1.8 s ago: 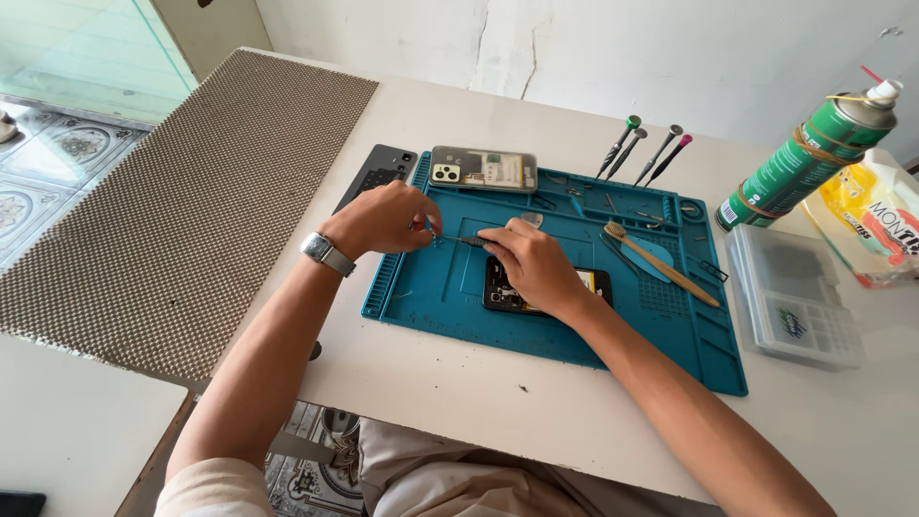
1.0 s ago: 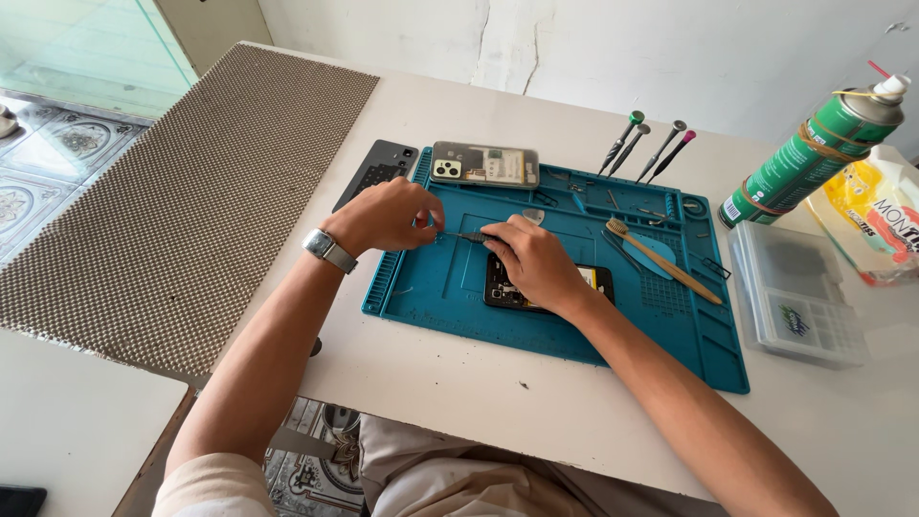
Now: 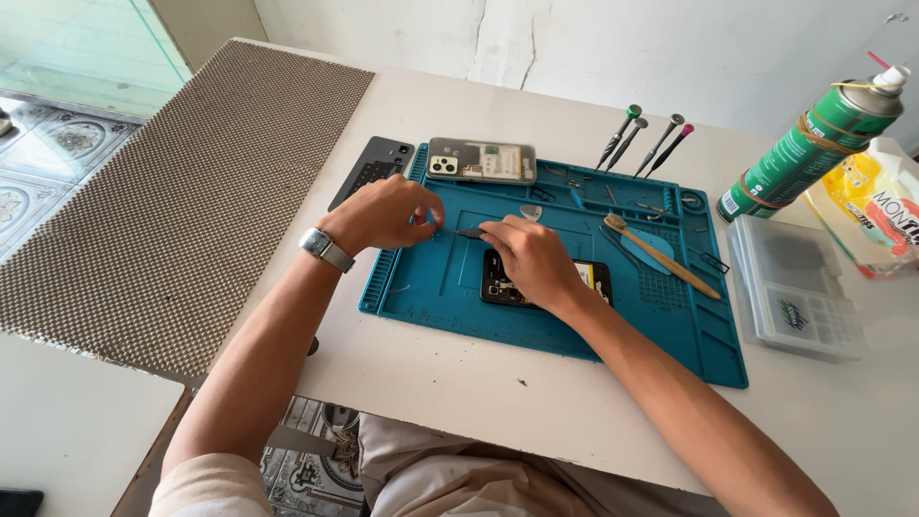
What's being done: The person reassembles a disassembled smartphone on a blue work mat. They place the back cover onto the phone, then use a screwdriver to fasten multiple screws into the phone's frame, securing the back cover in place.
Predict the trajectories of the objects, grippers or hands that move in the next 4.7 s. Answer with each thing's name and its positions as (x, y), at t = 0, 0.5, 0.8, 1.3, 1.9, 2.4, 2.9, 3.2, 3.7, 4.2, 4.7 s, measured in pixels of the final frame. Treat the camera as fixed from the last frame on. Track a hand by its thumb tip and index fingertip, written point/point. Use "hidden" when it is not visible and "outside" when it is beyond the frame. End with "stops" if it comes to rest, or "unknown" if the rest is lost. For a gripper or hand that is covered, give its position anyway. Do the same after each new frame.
dark grey precision screwdriver: (481, 233) (485, 225) (485, 225) (486, 224) (484, 224) (483, 223) (484, 221) (490, 218) (511, 203) (532, 204) (522, 210)
left hand: (425, 227)/(438, 222) (435, 227)/(438, 215) (436, 219)/(436, 215) (435, 216)/(437, 213) (435, 218)/(434, 213) (437, 217)/(441, 213) (442, 223)/(449, 204) (464, 224)/(462, 212) (499, 237)/(489, 231) (495, 274)/(497, 217) (495, 275)/(497, 232)
right hand: (486, 239)/(482, 229) (490, 231)/(488, 223) (489, 231)/(488, 223) (491, 230)/(490, 221) (487, 229)/(487, 222) (487, 230)/(487, 220) (487, 228)/(487, 219) (495, 222)/(492, 214) (503, 208)/(517, 183) (528, 200)/(552, 170) (515, 210)/(540, 181)

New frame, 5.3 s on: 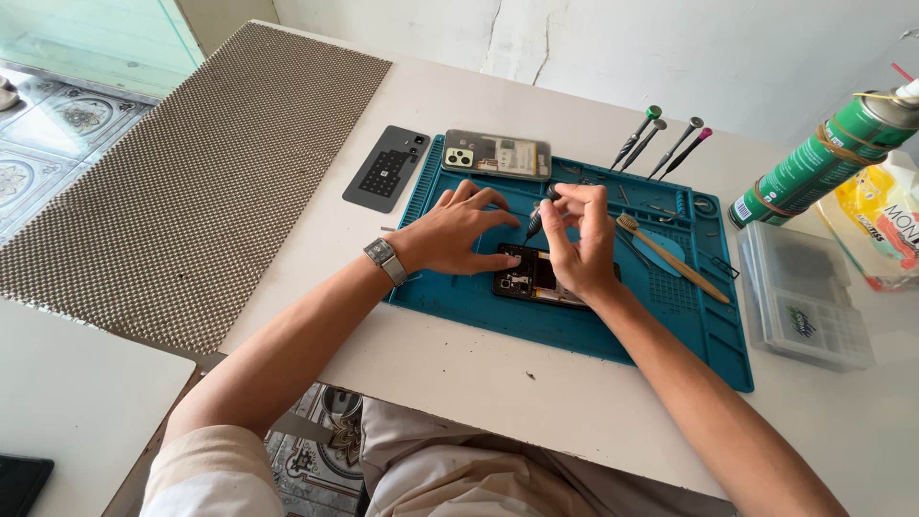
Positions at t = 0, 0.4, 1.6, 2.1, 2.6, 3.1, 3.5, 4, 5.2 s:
dark grey precision screwdriver: (541, 213) (539, 210) (537, 213) (540, 214) (540, 213) (543, 211) (545, 214) (532, 221) (505, 225)
left hand: (512, 269)/(515, 226) (512, 268)/(515, 226) (512, 267)/(514, 227) (513, 267)/(515, 226) (475, 184)/(478, 186) (420, 196)/(442, 211) (416, 204)/(444, 223) (420, 210)/(447, 229) (423, 209)/(449, 224)
right hand: (544, 204)/(556, 188) (546, 199)/(554, 200) (542, 214)/(549, 197) (545, 213)/(553, 204) (544, 211)/(552, 202) (538, 211)/(553, 192) (539, 214)/(567, 191) (527, 226)/(551, 206) (508, 237)/(514, 230)

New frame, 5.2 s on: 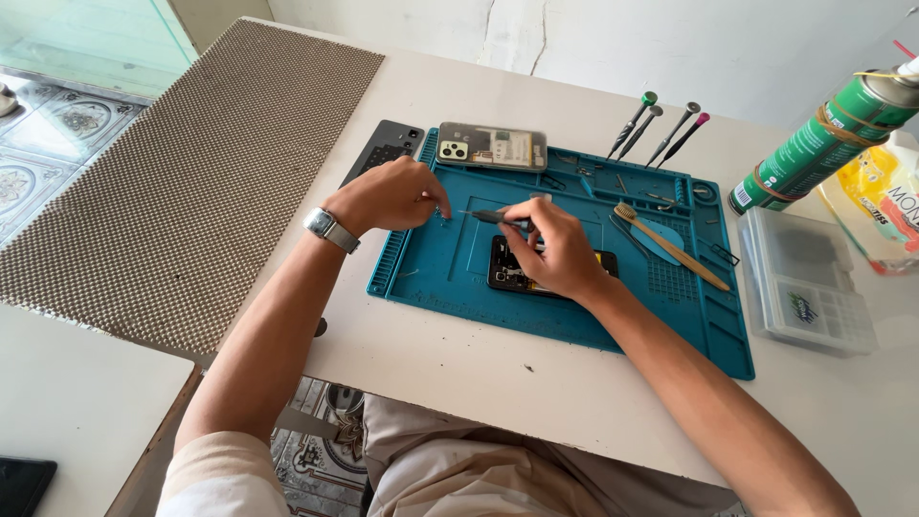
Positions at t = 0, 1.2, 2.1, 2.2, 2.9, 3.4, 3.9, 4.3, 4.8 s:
dark grey precision screwdriver: (498, 217) (493, 223) (507, 201) stops
left hand: (416, 203)/(443, 218) (416, 201)/(439, 217) (456, 206)/(460, 199) (456, 205)/(458, 200) stops
right hand: (502, 229)/(507, 222) (494, 236)/(501, 226) (511, 210)/(522, 201) stops

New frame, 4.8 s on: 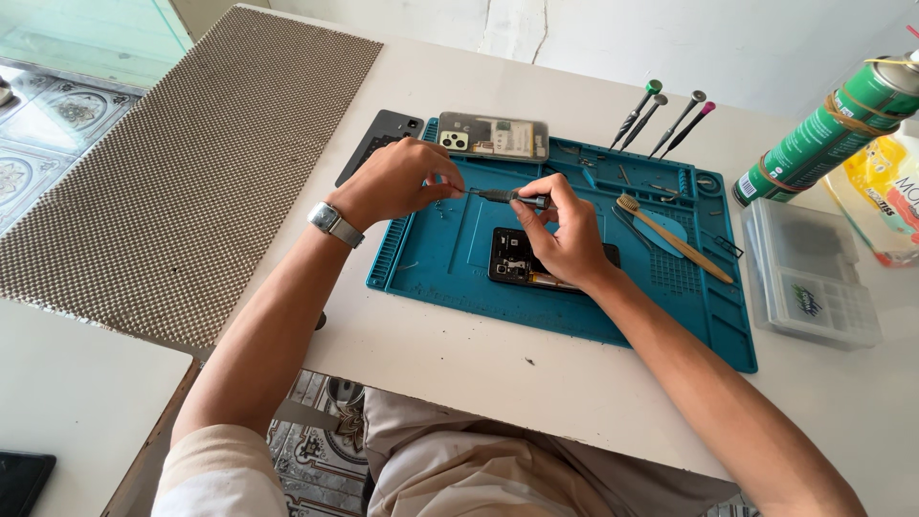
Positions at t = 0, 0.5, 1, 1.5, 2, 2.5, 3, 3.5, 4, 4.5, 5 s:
dark grey precision screwdriver: (510, 197) (510, 198) (510, 197) (511, 197) (527, 192) (548, 187) (546, 192) (544, 198) (544, 205) (546, 202) (547, 197)
left hand: (455, 194)/(457, 190) (456, 194)/(457, 189) (455, 194)/(459, 191) (479, 211)/(478, 192) (510, 236)/(510, 223) (505, 265)/(505, 232) (505, 264)/(505, 234) (504, 264)/(503, 235) (503, 264)/(503, 233) (501, 260)/(502, 233) (465, 186)/(472, 181)
right hand: (513, 207)/(522, 198) (513, 207)/(521, 199) (514, 206)/(523, 198) (513, 207)/(522, 197) (522, 202)/(540, 163) (544, 186)/(565, 155) (540, 190)/(560, 164) (534, 194)/(555, 169) (543, 188)/(556, 172) (554, 190)/(563, 188) (560, 186)/(564, 185)

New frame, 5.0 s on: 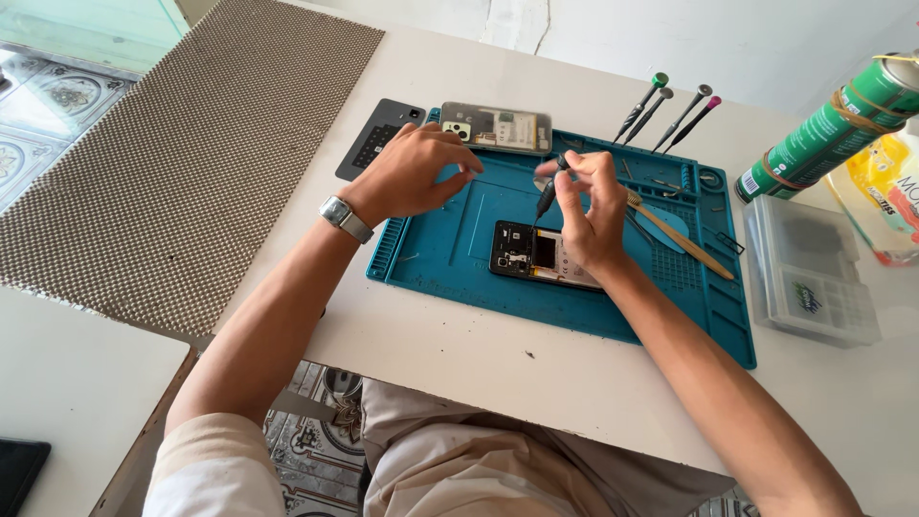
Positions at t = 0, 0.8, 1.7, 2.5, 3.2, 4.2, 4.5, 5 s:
dark grey precision screwdriver: (551, 188) (542, 188) (519, 196) (511, 204) (507, 204) (506, 204) (510, 203) (517, 193)
left hand: (468, 176)/(475, 171) (416, 175)/(444, 194) (437, 191)/(454, 202) (441, 201)/(456, 201) (438, 202)/(454, 201) (440, 201)/(452, 201) (444, 206)/(460, 195) (463, 200)/(463, 194)
right hand: (564, 177)/(569, 176) (532, 194)/(549, 167) (516, 199)/(528, 198) (506, 211)/(522, 211) (503, 210)/(520, 210) (501, 211)/(519, 212) (504, 207)/(522, 208) (516, 194)/(531, 198)

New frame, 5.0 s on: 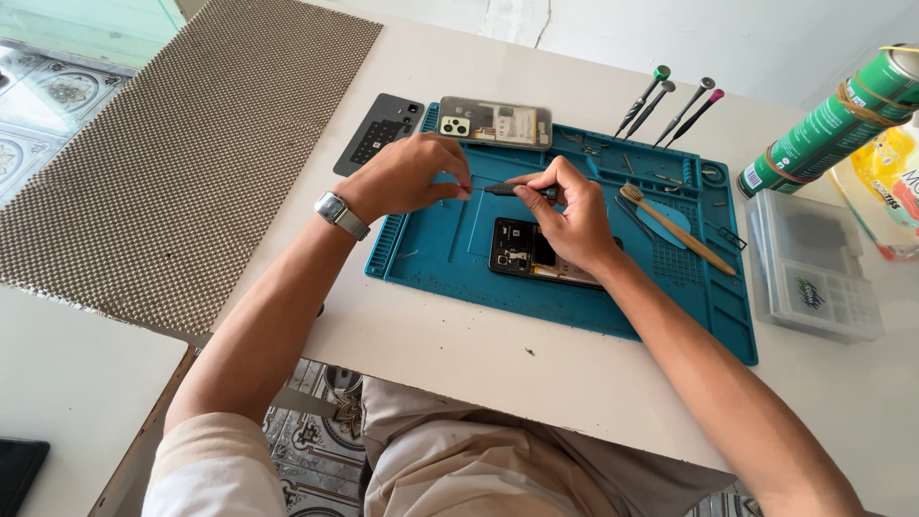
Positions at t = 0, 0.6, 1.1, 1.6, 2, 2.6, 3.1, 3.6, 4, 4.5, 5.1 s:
dark grey precision screwdriver: (517, 190) (516, 189) (515, 189) (515, 191) (515, 191) (532, 186) (529, 200) (521, 205) (515, 208) (514, 216) (513, 216)
left hand: (463, 197)/(463, 191) (462, 199)/(458, 189) (462, 198)/(458, 189) (464, 199)/(460, 188) (466, 198)/(462, 188) (500, 209)/(496, 201) (510, 241)/(509, 236) (500, 243)/(498, 240) (495, 246)/(497, 243) (493, 250)/(484, 247) (493, 257)/(486, 251)
right hand: (516, 190)/(531, 194) (517, 190)/(532, 195) (516, 190)/(532, 195) (515, 192)/(529, 195) (515, 192)/(530, 195) (526, 187)/(548, 170) (516, 208)/(538, 166) (505, 215)/(527, 171) (500, 221)/(519, 178) (495, 227)/(518, 187) (495, 228)/(517, 191)

